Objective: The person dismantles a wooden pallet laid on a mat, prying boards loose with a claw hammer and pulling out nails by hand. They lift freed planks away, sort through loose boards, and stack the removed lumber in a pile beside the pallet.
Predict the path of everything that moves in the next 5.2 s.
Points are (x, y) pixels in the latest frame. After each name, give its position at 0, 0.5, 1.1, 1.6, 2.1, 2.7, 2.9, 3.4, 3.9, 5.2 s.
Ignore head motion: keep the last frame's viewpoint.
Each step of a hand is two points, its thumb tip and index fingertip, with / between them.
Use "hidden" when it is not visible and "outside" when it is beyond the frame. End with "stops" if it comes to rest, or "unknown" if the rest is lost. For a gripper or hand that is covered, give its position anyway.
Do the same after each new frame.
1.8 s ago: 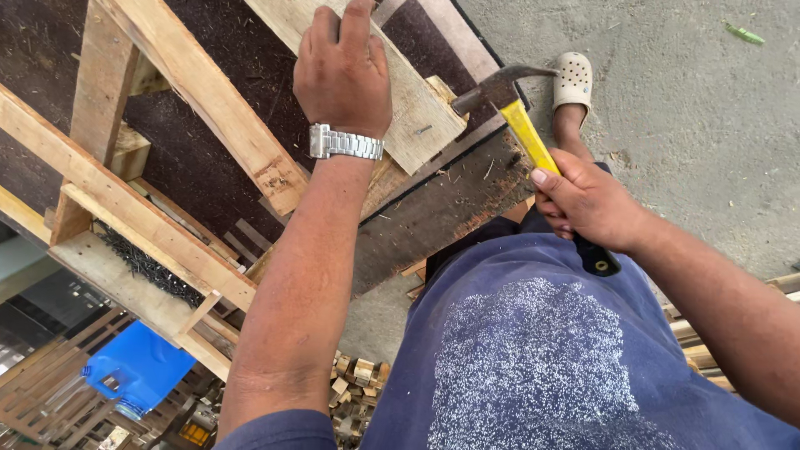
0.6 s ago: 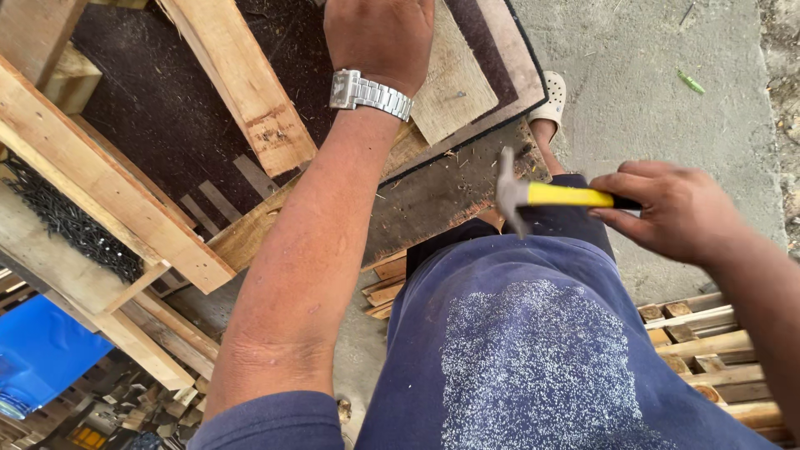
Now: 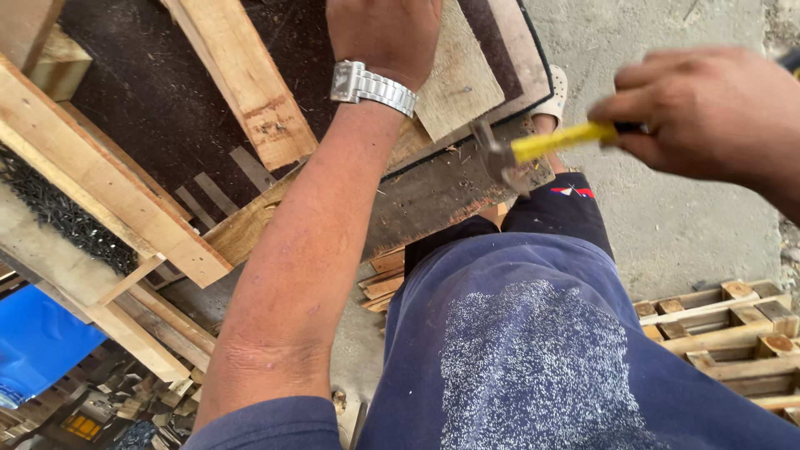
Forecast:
yellow-handled claw hammer: (575, 136) (607, 152) (592, 101) (770, 46) outside outside (563, 102) (628, 131) (554, 129) outside
handful of dark nails: hidden hidden hidden hidden hidden hidden hidden (390, 141) (413, 78) (429, 263)
left hand: outside/(413, 6) outside outside outside outside outside outside (356, 103)/(381, 102) (424, 72)/(428, 68) (403, 232)/(431, 232)
right hand: (613, 146)/(605, 121) (631, 168)/(627, 150) (612, 166)/(607, 156) (694, 175)/(702, 163) (677, 194)/(672, 192) (608, 166)/(630, 165) (594, 162)/(622, 156) (616, 174)/(622, 187) (565, 186)/(569, 193) (731, 217)/(701, 203)

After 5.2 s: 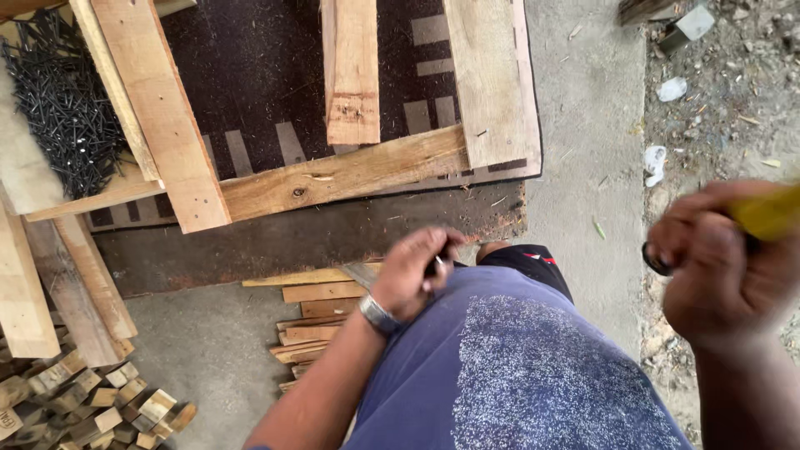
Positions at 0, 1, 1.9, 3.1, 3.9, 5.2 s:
yellow-handled claw hammer: (756, 215) (574, 202) (562, 151) outside outside outside
handful of dark nails: (439, 261) (392, 135) (410, 106) outside outside hidden
left hand: (429, 228)/(447, 238) (391, 133)/(396, 131) (411, 102)/(406, 80) outside outside outside
right hand: (683, 222)/(665, 218) (569, 214)/(573, 216) (599, 160)/(593, 157) outside outside outside

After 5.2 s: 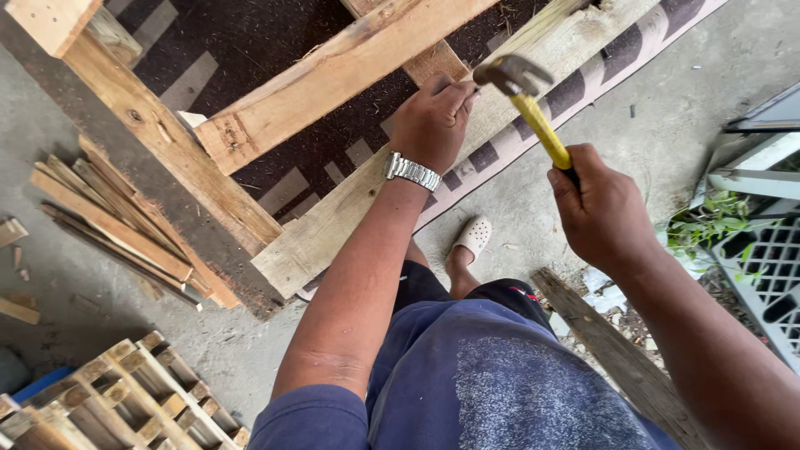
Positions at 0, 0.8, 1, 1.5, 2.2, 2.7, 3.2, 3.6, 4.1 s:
yellow-handled claw hammer: (542, 131) (508, 138) (720, 129) (617, 180) (563, 137) (634, 158) (681, 283) (675, 253) (506, 157)
handful of dark nails: hidden (388, 94) (380, 140) (424, 216) (419, 130) hidden hidden hidden hidden
left hand: (471, 93)/(472, 90) (378, 76)/(378, 42) (368, 124)/(370, 89) (419, 193)/(429, 186) (442, 118)/(442, 112) (477, 122)/(476, 119) (437, 122)/(429, 103) (386, 140)/(378, 127) (337, 130)/(336, 125)
right hand: (564, 175)/(573, 171) (588, 162)/(588, 167) (630, 147)/(616, 155) (554, 171)/(572, 173) (563, 184)/(574, 183) (604, 212)/(609, 210) (587, 203)/(588, 204) (582, 196)/(586, 199) (554, 184)/(571, 186)

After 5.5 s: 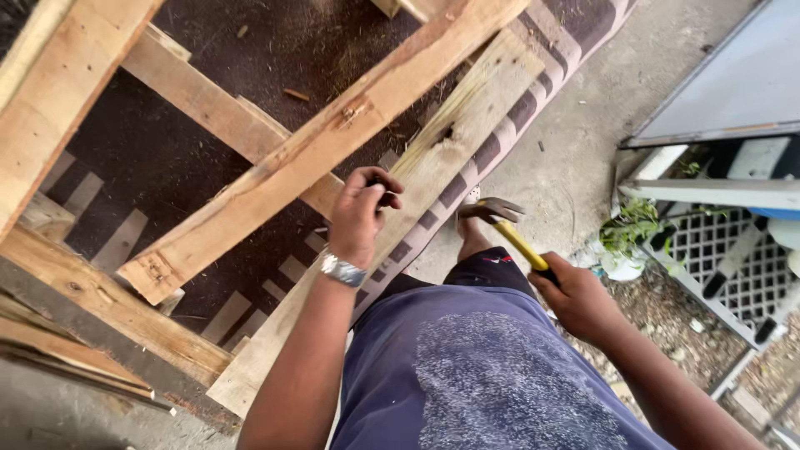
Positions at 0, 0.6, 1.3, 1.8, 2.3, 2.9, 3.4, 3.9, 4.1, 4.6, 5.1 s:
yellow-handled claw hammer: (522, 246) (578, 22) (545, 21) stops
handful of dark nails: (379, 190) hidden hidden hidden hidden hidden hidden hidden hidden (181, 383) hidden
knotted plank with dark bark edge: (331, 135) (327, 134) (341, 165) (336, 167) (332, 165) (251, 155) (265, 129) (265, 129) (265, 129) (265, 129) (268, 139)
smooth pale peach plank: hidden hidden outside outside outside (286, 109) (328, 192) (358, 202) (336, 188) (321, 197) (334, 174)
left hand: (379, 183)/(386, 179) (346, 178)/(287, 136) (357, 199)/(308, 159) (363, 185)/(303, 157) (355, 179)/(299, 151) (304, 180)/(276, 163) (209, 351)/(192, 367) (195, 392)/(194, 381) (193, 367)/(179, 365) (184, 357)/(162, 365) (159, 340)/(142, 344)
right hand: (533, 276)/(539, 277) (604, 67)/(599, 35) outside unknown

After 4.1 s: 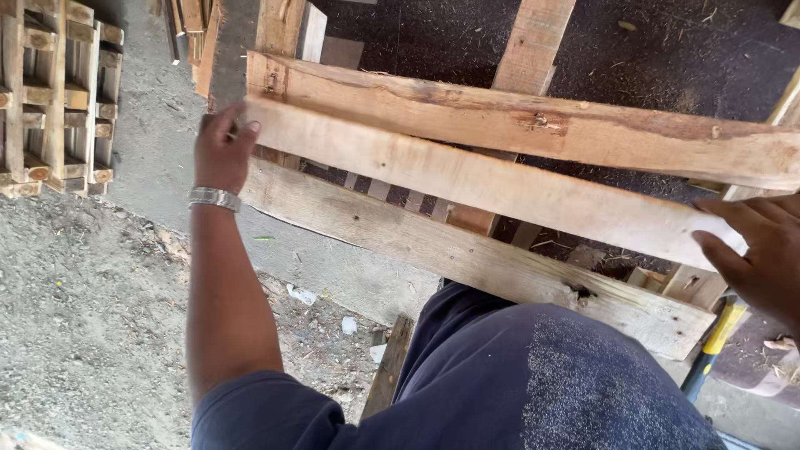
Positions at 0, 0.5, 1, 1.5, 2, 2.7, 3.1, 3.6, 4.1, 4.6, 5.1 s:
handful of dark nails: hidden (232, 122) hidden hidden hidden (523, 294) (535, 295) (571, 275) (508, 191) hidden hidden
knotted plank with dark bark edge: (525, 124) (525, 124) (514, 125) (543, 130) (543, 130) (543, 130) (543, 130) (543, 130) (543, 130) (529, 119) (529, 123)
smooth pale peach plank: (475, 181) (471, 198) (502, 204) stops
reddish-brown plank: (790, 241) (790, 241) (790, 241) (790, 241) (790, 241) (790, 241) (790, 241) outside (700, 126) (506, 36) (500, 52)
left hand: (253, 131)/(247, 114) (256, 113)/(238, 94) (258, 74)/(245, 57) (392, 210)/(391, 149) (357, 193)/(368, 131) (525, 298)/(535, 284) (545, 301)/(548, 293) (588, 284)/(586, 273) (530, 191)/(526, 168) (332, 59)/(305, 38) (421, 135)/(427, 57)
right hand: (690, 240)/(690, 211) (668, 236)/(709, 186) (729, 234)/(773, 164) (735, 269)/(754, 241) (763, 284)/outside outside outside outside outside (656, 74)/outside (643, 128)/(676, 30)

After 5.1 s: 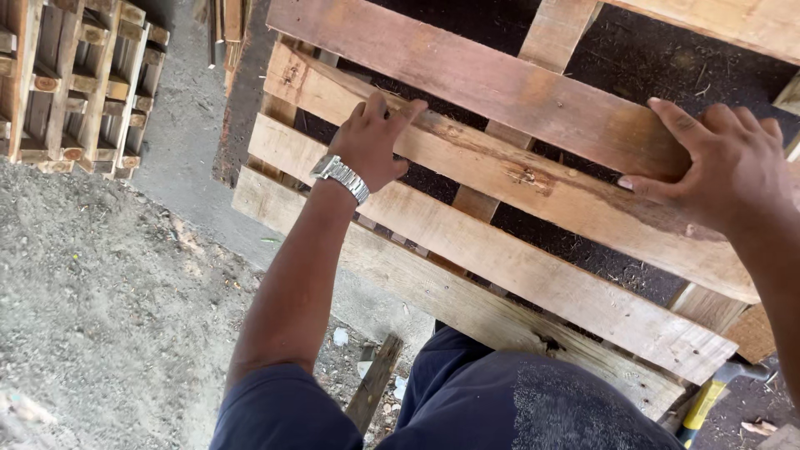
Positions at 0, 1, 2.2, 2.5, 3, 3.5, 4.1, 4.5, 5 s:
reddish-brown plank: (512, 94) (517, 111) (564, 70) (529, 64) (558, 65) (565, 57) (539, 65) stops
left hand: (409, 171)/(422, 100) (405, 173)/(415, 107) outside outside outside outside outside outside outside
right hand: (629, 192)/(669, 102) (623, 200)/(658, 112) outside outside outside outside outside outside outside

